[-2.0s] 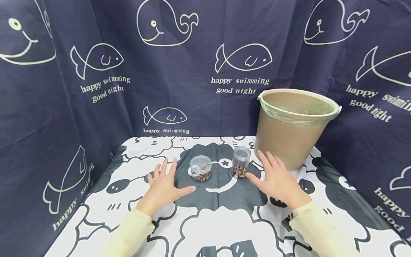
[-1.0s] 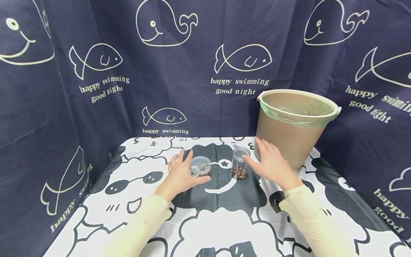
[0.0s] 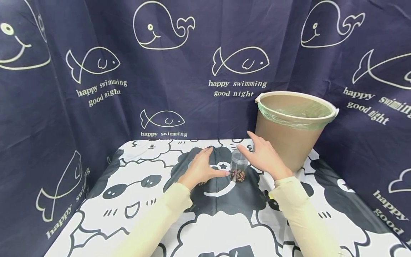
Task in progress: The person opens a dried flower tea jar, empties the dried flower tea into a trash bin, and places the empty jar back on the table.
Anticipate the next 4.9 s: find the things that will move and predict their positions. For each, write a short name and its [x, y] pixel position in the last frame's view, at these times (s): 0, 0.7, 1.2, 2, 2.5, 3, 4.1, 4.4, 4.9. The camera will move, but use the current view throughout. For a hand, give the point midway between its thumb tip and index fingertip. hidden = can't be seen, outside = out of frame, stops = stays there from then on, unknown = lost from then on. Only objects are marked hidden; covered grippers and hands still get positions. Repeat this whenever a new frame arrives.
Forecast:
tall clear plastic tea jar: [238, 168] [238, 168] [238, 168] [237, 165] [237, 164] [238, 162] [231, 155] [229, 155] [228, 154]
left hand: [224, 159] [234, 163] [238, 166] [244, 170] [244, 170] [242, 166] [236, 158] [234, 157] [232, 156]
right hand: [248, 138] [246, 140] [243, 144] [240, 150] [241, 154] [244, 152] [246, 145] stops

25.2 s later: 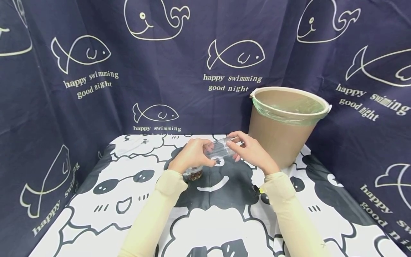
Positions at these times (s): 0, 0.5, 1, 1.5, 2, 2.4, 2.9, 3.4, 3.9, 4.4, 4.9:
clear plastic screw lid: [230, 146] [230, 145] [229, 145] [229, 145] [230, 145] [230, 145] [232, 144] [236, 142] [244, 139] [247, 138] [250, 136]
left hand: [218, 157] [218, 157] [218, 157] [218, 157] [218, 157] [218, 157] [218, 157] [217, 156] [217, 153] [219, 151] [226, 153]
right hand: [231, 142] [231, 142] [231, 143] [232, 144] [233, 145] [235, 145] [238, 144] [241, 142] [248, 140] [251, 138] [254, 137]

